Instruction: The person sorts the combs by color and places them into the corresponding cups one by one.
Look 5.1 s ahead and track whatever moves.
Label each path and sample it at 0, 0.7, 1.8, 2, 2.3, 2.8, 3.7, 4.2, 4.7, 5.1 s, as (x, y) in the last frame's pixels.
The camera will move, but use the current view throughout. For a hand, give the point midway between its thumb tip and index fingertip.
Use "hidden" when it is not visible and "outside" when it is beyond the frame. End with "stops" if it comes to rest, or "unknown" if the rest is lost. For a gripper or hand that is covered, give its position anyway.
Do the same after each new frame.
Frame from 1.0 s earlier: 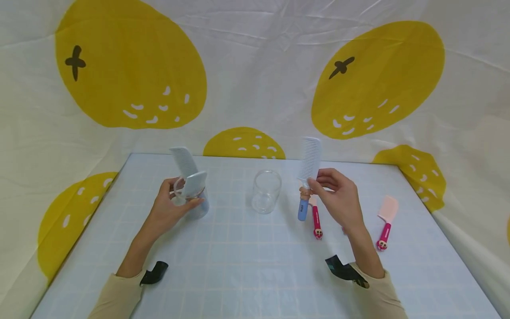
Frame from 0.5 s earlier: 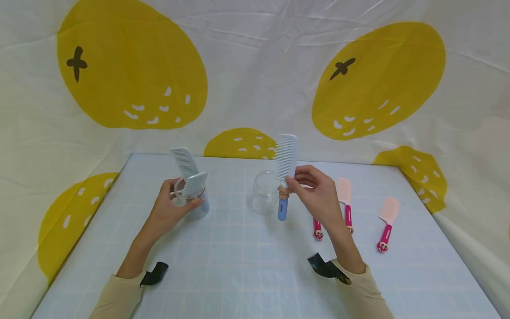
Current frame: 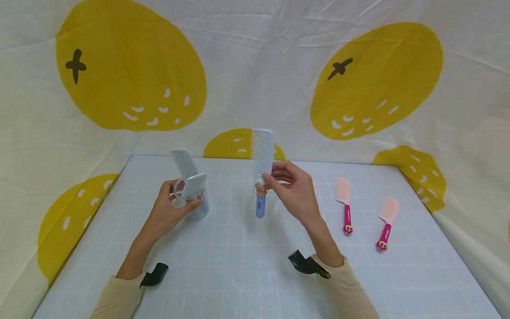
light blue comb: (261, 173) (238, 166) (198, 158) (189, 168) (183, 175) (181, 177) (187, 189) stops
right hand: (264, 173) (239, 166) (200, 161) (192, 167) (185, 177) (183, 180) (186, 188) (197, 190) (214, 192) (224, 193)

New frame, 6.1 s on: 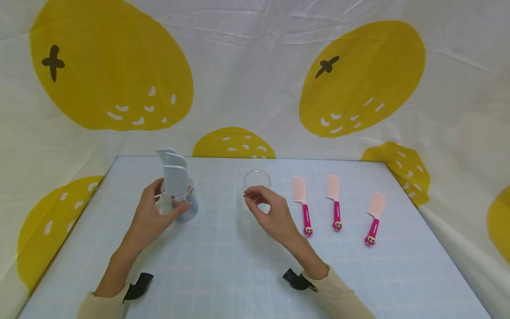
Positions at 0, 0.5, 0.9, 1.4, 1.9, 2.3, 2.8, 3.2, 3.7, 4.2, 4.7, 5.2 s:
pink comb with magenta handle: (304, 205) (304, 205) (304, 205) (304, 205) (304, 205) (304, 205) (304, 205) (304, 205) (298, 200) (296, 195) (293, 185) (295, 168)
left hand: (170, 192) (162, 197) (173, 205) (207, 208) (227, 204) (237, 196) (247, 189) (253, 186) stops
right hand: (243, 199) (258, 201) (276, 201) (292, 198) (301, 193) (302, 187) (302, 186) (302, 190) (301, 193) (301, 187) (301, 180) (307, 169)

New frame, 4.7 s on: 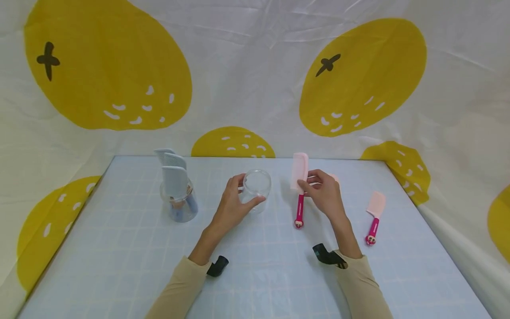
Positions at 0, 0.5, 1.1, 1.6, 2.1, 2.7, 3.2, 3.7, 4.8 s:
pink comb with magenta handle: (300, 191) (304, 179) (307, 159) (300, 145) (282, 151) (265, 165) (260, 173) (257, 178) (256, 179)
right hand: (302, 179) (308, 168) (312, 149) (307, 136) (286, 144) (268, 157) (260, 166) (258, 168) (286, 169)

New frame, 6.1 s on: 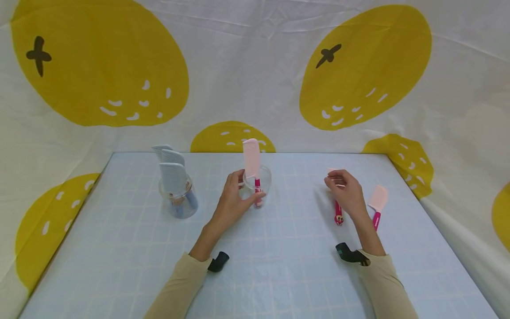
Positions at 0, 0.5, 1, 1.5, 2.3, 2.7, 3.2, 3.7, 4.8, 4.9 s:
pink comb with magenta handle: (337, 200) (337, 200) (337, 200) (336, 193) (333, 182) (329, 173) (323, 162) (317, 149) (283, 139) (279, 141)
right hand: (328, 177) (338, 185) (340, 190) (338, 190) (334, 179) (330, 169) (324, 158) (319, 146) (284, 139) (281, 142)

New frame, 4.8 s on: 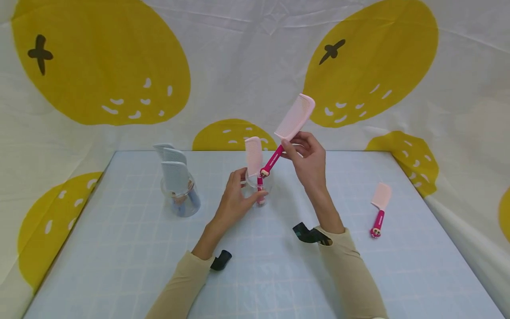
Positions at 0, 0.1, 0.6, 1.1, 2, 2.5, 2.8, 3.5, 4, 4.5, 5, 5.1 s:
pink comb with magenta handle: (285, 138) (282, 140) (272, 153) (265, 162) (259, 170) stops
right hand: (286, 137) (283, 140) (273, 151) (267, 158) (257, 167) (258, 170) (258, 172) (271, 168) (292, 169) (315, 173) (335, 179) (340, 180)

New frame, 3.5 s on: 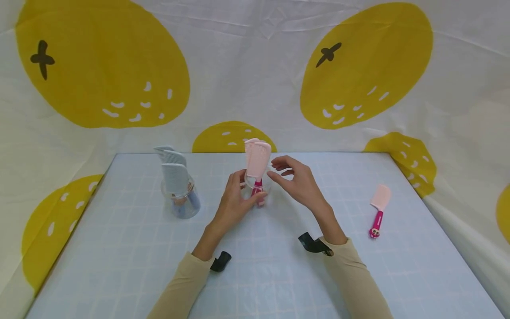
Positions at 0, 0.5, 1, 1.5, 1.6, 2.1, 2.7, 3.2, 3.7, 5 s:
pink comb with magenta handle: (379, 210) (379, 210) (379, 210) (379, 210) (379, 210) (379, 210) (379, 210) (379, 210) (378, 209) (368, 190)
right hand: (270, 169) (291, 170) (313, 175) (334, 180) (339, 181) (363, 187) (383, 198) (387, 206) (390, 209) (376, 187)

